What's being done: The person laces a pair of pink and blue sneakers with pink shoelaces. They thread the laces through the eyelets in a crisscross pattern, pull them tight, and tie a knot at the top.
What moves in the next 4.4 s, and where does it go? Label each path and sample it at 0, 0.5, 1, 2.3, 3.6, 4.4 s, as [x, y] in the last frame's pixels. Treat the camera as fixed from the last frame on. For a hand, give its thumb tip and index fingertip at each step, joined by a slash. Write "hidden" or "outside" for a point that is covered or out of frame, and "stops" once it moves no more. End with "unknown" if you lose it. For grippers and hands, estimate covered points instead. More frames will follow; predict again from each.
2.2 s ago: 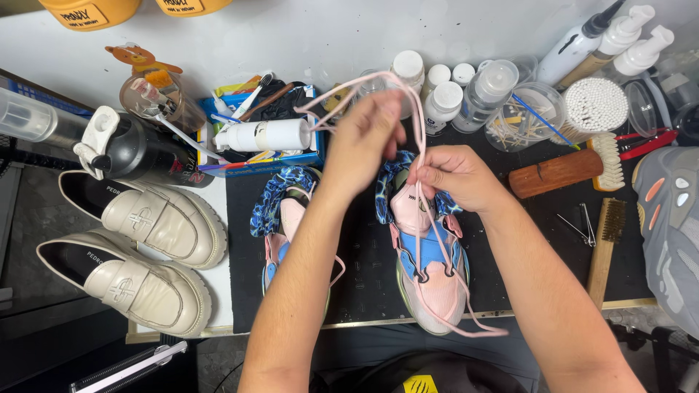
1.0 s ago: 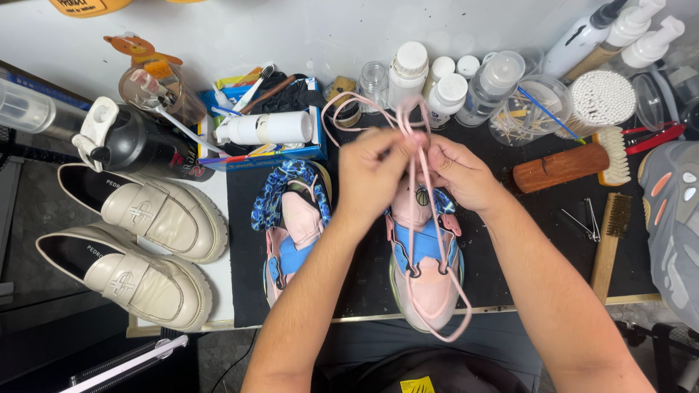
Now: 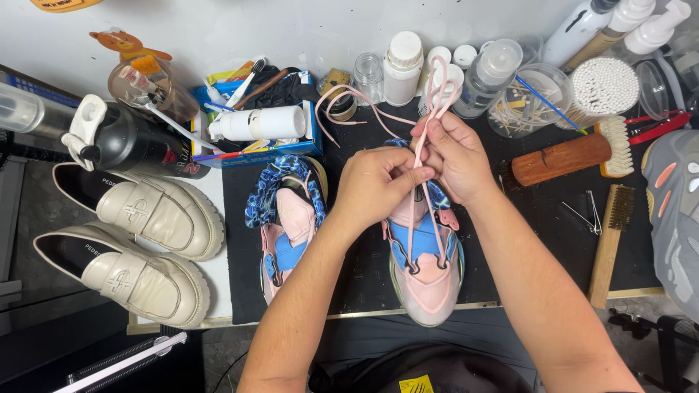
pink shoelace: [419, 153] [401, 146] [422, 183] [430, 192] [429, 198] [471, 200]
left hand: [430, 174]/[415, 174] [412, 155]/[412, 157] [411, 282]/[406, 271] [406, 279]/[415, 272] [407, 268]/[401, 260] [433, 240]/[415, 217]
right hand: [436, 121]/[420, 131] [417, 165]/[419, 145] [439, 284]/[433, 267] [412, 255]/[423, 227] [438, 230]/[442, 225] [506, 230]/[506, 221]

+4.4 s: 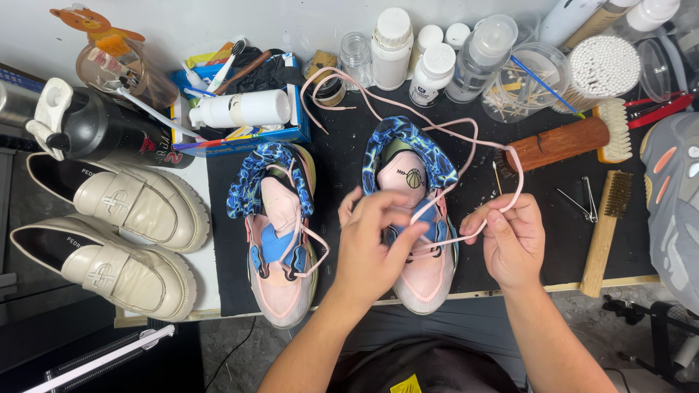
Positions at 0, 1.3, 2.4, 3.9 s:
pink shoelace: [459, 186] [385, 236] [395, 269] [401, 264]
left hand: [419, 227]/[400, 203] [315, 294]/[311, 277] [384, 254]/[391, 247] [383, 256]/[400, 243]
right hand: [495, 215]/[495, 207] [434, 254]/[432, 240] [405, 265]/[402, 252] [408, 260]/[411, 247]

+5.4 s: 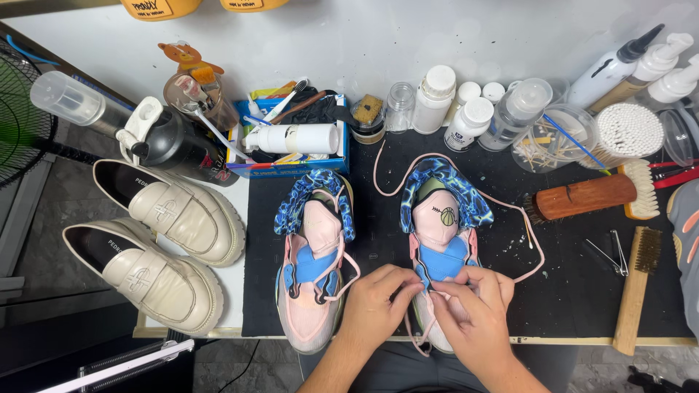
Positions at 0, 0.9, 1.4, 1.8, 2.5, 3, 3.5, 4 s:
pink shoelace: [428, 297] [423, 295] [416, 289] [477, 267] [470, 292] [467, 272] [477, 267] [484, 239]
left hand: [420, 286]/[415, 279] [424, 274]/[405, 266] [412, 271]/[392, 269] [418, 269]/[403, 265] [420, 270]/[405, 266] [417, 269]/[405, 265] [424, 273]/[409, 266] [425, 298]/[427, 286]
right hand: [434, 299]/[435, 283] [432, 301]/[428, 287] [425, 286]/[425, 275] [589, 241]/[588, 239] [529, 278]/[535, 260] [512, 267]/[512, 262] [605, 243]/[618, 245] [458, 286]/[459, 271]

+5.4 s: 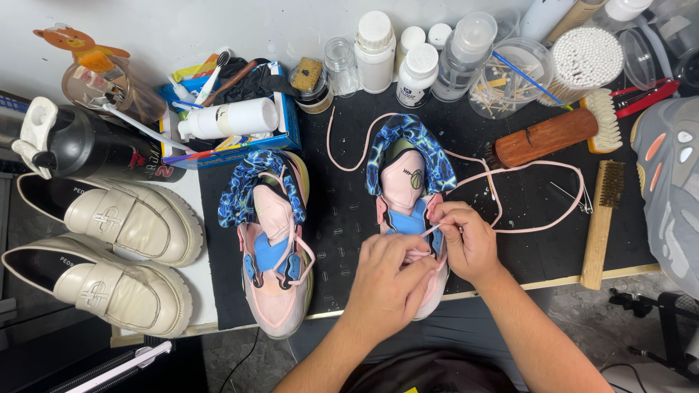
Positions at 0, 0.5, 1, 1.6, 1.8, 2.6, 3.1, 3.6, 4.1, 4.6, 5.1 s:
pink shoelace: [435, 228] [435, 230] [430, 235] [419, 254] [369, 227] [403, 194] [450, 231] [443, 230] [458, 241] [414, 239] [425, 228]
pink and blue sneaker: [408, 213] [408, 213] [408, 213] [408, 213] [411, 212] [408, 216] [409, 212] [411, 211] [380, 201] stops
left hand: [429, 277]/[432, 264] [420, 279]/[411, 246] [424, 258]/[418, 223] [390, 257]/[402, 245] [132, 244]/[152, 232] [383, 240]/[384, 218] [391, 235]/[383, 197] [389, 193]/[382, 166] [343, 186]/[342, 165] [308, 243]/[301, 224] [383, 268]/[385, 248]
right hand: [441, 223]/[446, 221] [454, 220]/[450, 224] [445, 247]/[446, 228] [435, 274]/[430, 228] [478, 195]/[468, 180] [428, 152]/[425, 135] [534, 191]/[534, 176] [425, 154]/[424, 139] [572, 180]/[590, 166] [442, 159]/[442, 142] [436, 225]/[436, 218]

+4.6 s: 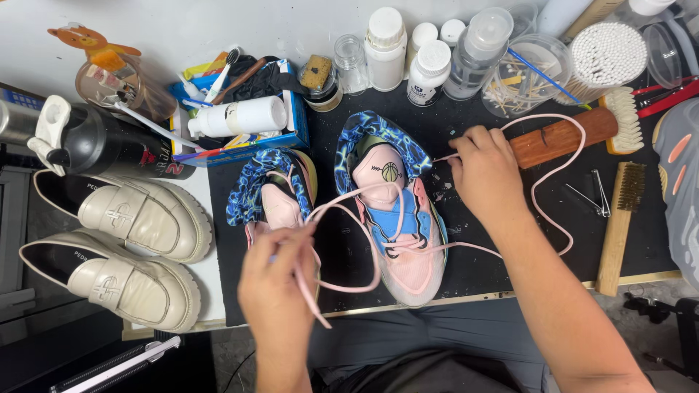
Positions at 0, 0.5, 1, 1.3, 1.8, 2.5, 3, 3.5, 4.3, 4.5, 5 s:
pink shoelace: [421, 246] [432, 235] [439, 230] [438, 232] [433, 236] [434, 239] [430, 244] [431, 244] [436, 235] [429, 238] [429, 242]
left hand: [313, 248]/[307, 228] [388, 275]/[390, 255] [417, 249]/[414, 229] [412, 242]/[414, 232] [412, 245]/[416, 227] [424, 244]/[416, 220] [424, 247]/[417, 221] [418, 244]/[412, 228] [420, 240]/[412, 230] [418, 249]/[414, 232] [415, 238]/[416, 227]
right hand: [451, 164]/[451, 147] [444, 232]/[443, 225] [435, 236]/[436, 226] [434, 236]/[434, 230] [435, 241]/[434, 232] [437, 236]/[434, 226] [442, 243]/[423, 228] [437, 240]/[432, 228] [434, 236]/[437, 228] [429, 243]/[433, 236] [432, 240]/[433, 233]

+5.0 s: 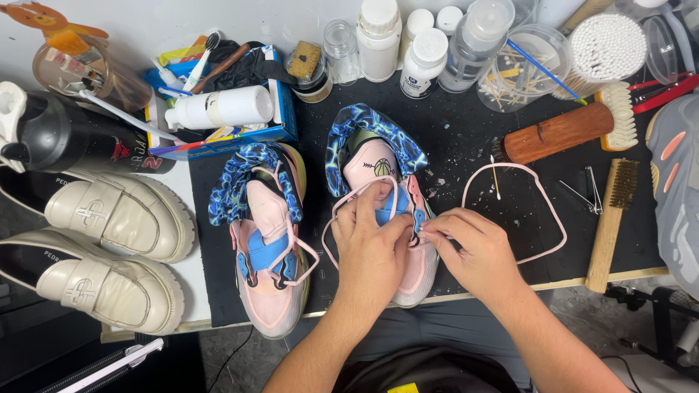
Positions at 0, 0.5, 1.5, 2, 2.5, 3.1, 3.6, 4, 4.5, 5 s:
pink shoelace: [424, 238] [412, 237] [376, 243] [412, 245] [378, 247] [331, 221] [345, 216] [404, 227] [409, 237] [407, 237]
left hand: [409, 234]/[411, 222] [399, 237]/[397, 223] [353, 256]/[342, 239] [412, 254]/[401, 243] [364, 253]/[365, 253] [178, 224]/[194, 221] [268, 212]/[257, 203] [400, 246]/[400, 228] [401, 228]/[389, 216] [396, 208]/[385, 204]
right hand: [427, 236]/[428, 228] [426, 228]/[413, 216] [433, 209]/[420, 196] [454, 196]/[441, 186] [420, 235]/[409, 224] [425, 225]/[417, 216] [434, 235]/[423, 226] [435, 246]/[429, 232] [425, 228]/[431, 224] [426, 232]/[426, 227]

